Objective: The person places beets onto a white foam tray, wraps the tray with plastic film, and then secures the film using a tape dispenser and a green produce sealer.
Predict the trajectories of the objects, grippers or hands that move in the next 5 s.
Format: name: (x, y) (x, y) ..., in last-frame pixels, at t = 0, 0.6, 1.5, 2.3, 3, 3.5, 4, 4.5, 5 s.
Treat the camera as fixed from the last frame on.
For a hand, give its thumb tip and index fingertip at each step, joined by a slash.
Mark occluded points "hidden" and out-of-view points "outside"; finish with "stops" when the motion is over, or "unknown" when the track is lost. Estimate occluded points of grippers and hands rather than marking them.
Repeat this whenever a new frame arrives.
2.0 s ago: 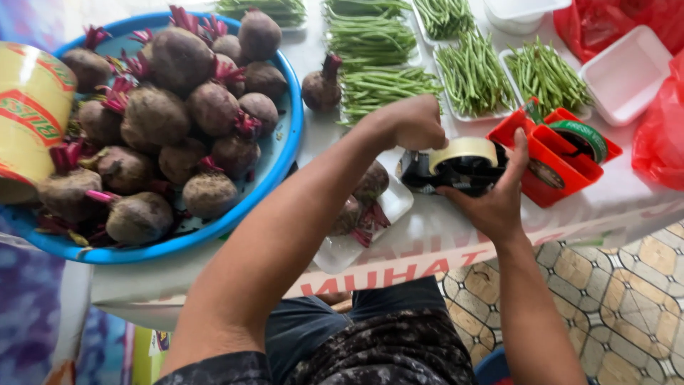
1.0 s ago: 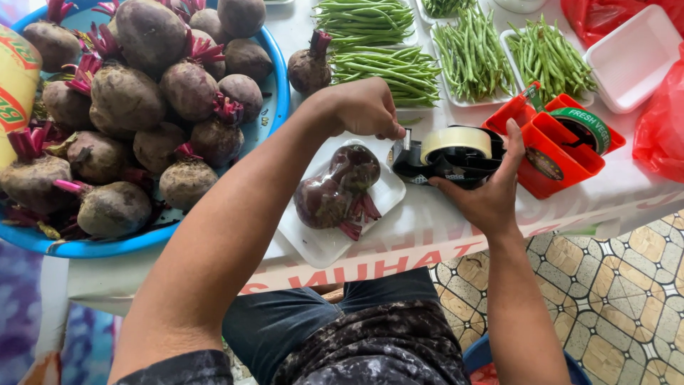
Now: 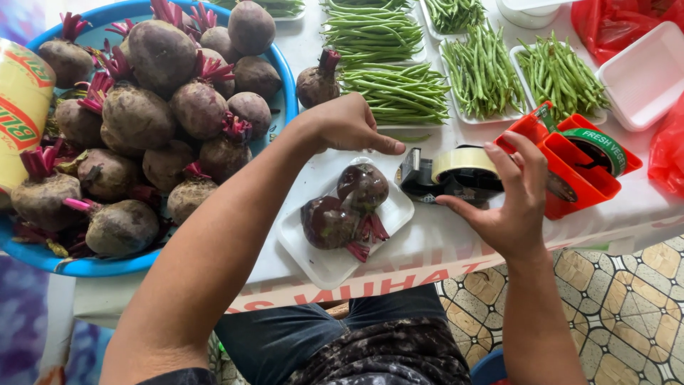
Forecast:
plastic-wrapped white foam tray of beets: (345, 219) (345, 219) (345, 219) (335, 207) (334, 206) (336, 206) (333, 205) (338, 189) (330, 211)
left hand: (397, 147)/(371, 150) (403, 157)/(353, 138) (372, 147)/(356, 136) (366, 139)/(359, 139) (362, 137)/(351, 140) (357, 147)/(338, 153) (339, 142)/(328, 149) (336, 153)/(335, 146) (384, 151)/(355, 177)
right hand: (437, 195)/(490, 143) (436, 190)/(443, 144) (439, 185)/(440, 150) (314, 260)/(331, 190) (302, 251)/(324, 180) (307, 249)/(322, 178) (337, 253)/(335, 182) (345, 211)/(341, 191) (335, 237)/(338, 193)

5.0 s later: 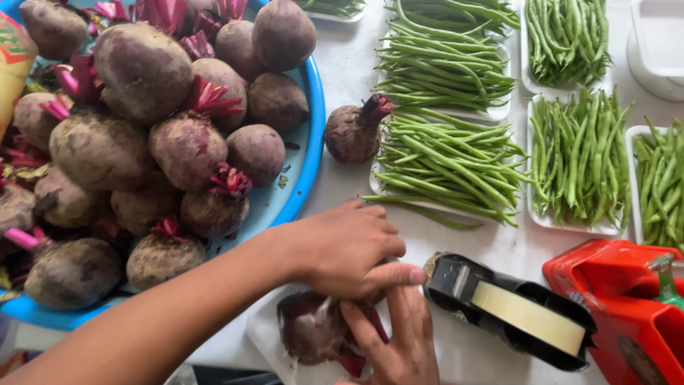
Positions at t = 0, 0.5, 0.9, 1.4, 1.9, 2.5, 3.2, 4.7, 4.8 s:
plastic-wrapped white foam tray of beets: (331, 319) (339, 318) (344, 310) (321, 335) stops
left hand: (422, 278)/(375, 275) (355, 298)/(361, 240) (363, 309)/(343, 242) (348, 362)/(334, 282) (459, 307)/(439, 291) (511, 281)/(492, 292) (464, 278)/(443, 277) (358, 358)/(355, 349) outside
right hand: (328, 362)/(347, 302) outside/(346, 316) outside/(419, 357) outside (494, 358)/(569, 327) (488, 346)/(588, 291) (494, 342)/(546, 298) outside outside

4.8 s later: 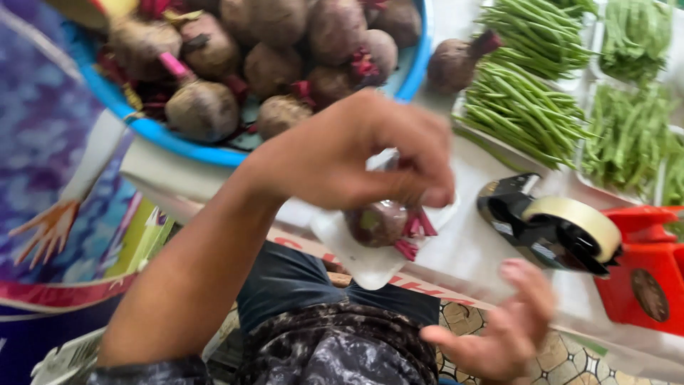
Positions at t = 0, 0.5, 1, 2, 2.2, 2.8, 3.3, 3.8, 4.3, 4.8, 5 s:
plastic-wrapped white foam tray of beets: (385, 219) (387, 213) (428, 194) (468, 173) (469, 173) (465, 176) (449, 186) (369, 227) (354, 223) (395, 205) (431, 206)
left hand: (447, 205)/(446, 204) (260, 277)/(264, 245) (292, 251)/(295, 249) (400, 158)/(405, 149) (402, 159)/(406, 151) (404, 157)/(384, 171) (390, 146)/(367, 167) (324, 247)/(315, 182) (352, 237)/(309, 183) (372, 215)/(335, 151) (434, 201)/(422, 194)
right hand: (431, 330)/(502, 307) (356, 251)/(348, 237) (397, 233)/(423, 204) (470, 202)/(499, 159) (468, 205)/(496, 160) (469, 207)/(497, 162) (454, 220)/(483, 173) (360, 267)/(377, 250) (407, 274)/(456, 208) (451, 269)/(489, 220) (534, 274)/(610, 267)

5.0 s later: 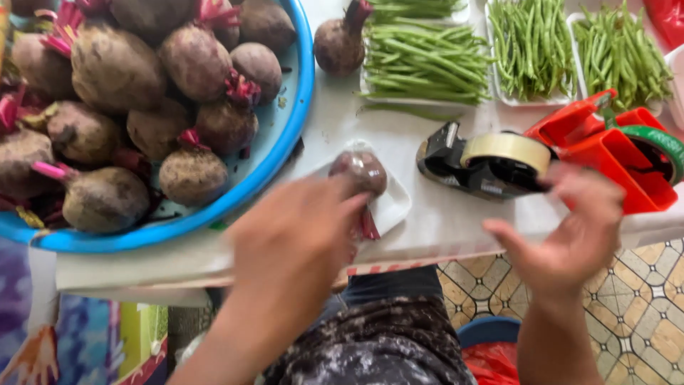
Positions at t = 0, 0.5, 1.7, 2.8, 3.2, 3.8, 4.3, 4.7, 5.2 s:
plastic-wrapped white foam tray of beets: (353, 198) (353, 198) (353, 198) (324, 228) (319, 212) (427, 151) (414, 179) (417, 186) (410, 190)
left hand: (355, 205)/(343, 203) (486, 133)/(465, 141) (452, 132)/(436, 136) (266, 273)/(275, 270) (197, 346)/(201, 329) (306, 307)/(254, 227) (309, 294)/(276, 237) (311, 289)/(280, 237) (320, 288)/(297, 229)
right hand: (483, 230)/(545, 196) (480, 184)/(583, 125) (481, 180)/(533, 138) (348, 269)/(306, 230) (353, 248)/(308, 178) (463, 185)/(434, 130) (450, 223)/(416, 159) (444, 238)/(405, 167) (448, 247)/(403, 165)

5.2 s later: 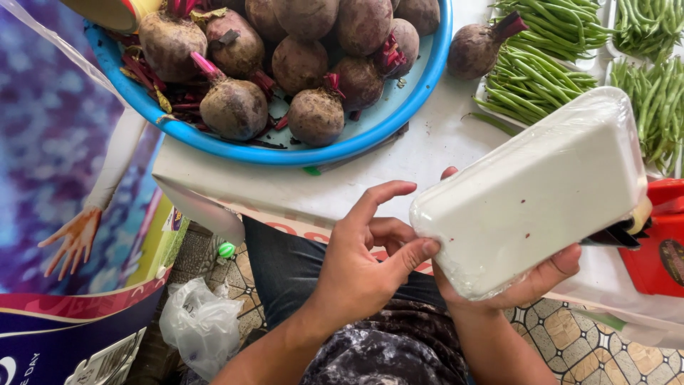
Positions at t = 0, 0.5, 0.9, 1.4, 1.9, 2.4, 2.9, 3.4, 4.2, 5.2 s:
plastic-wrapped white foam tray of beets: (529, 192) (492, 203) (512, 198) (506, 194) (494, 189) (444, 193) (439, 203) stops
left hand: (438, 246)/(418, 189) (422, 291)/(430, 185) (433, 245)/(444, 209) (425, 216)/(435, 188) (414, 261)/(406, 200) (415, 254)/(401, 187) (432, 248)/(407, 195) (580, 173)/(553, 163) (577, 149)/(555, 155) (530, 152)/(515, 154)
right hand: (573, 249)/(535, 167) (567, 260)/(523, 185) (561, 250)/(521, 188) (558, 238)/(531, 177) (548, 221)/(514, 170) (457, 237)/(460, 182) (532, 240)/(598, 197) (595, 200)/(626, 174) (596, 201)/(611, 180) (599, 199)/(608, 179)

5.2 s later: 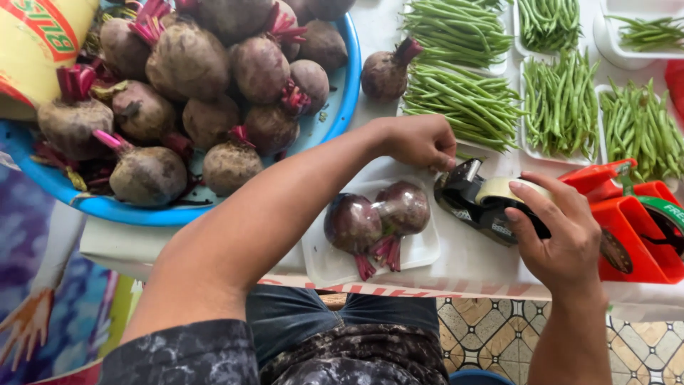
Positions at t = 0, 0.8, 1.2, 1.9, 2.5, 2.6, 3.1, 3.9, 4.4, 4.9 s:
plastic-wrapped white foam tray of beets: (371, 228) (432, 190) (452, 205) (431, 210) (414, 229) (417, 227) (402, 226) (411, 219) (410, 220) (457, 214)
left hand: (452, 161)/(439, 165) (259, 295)/(272, 283) (382, 359)/(383, 339) (394, 379)/(375, 373) outside/(327, 302) outside/(335, 303) outside/(399, 317) (341, 377)/(354, 356) (381, 328)/(404, 319) (386, 304)/(379, 248)
right hand: (510, 203)/(515, 182) (453, 221)/(430, 142) (511, 232)/(484, 170) (480, 246)/(440, 192) (465, 238)/(415, 191) (469, 237)/(422, 189) (460, 240)/(416, 214) (467, 229)/(421, 196) (472, 238)/(424, 196) (475, 268)/(455, 208)

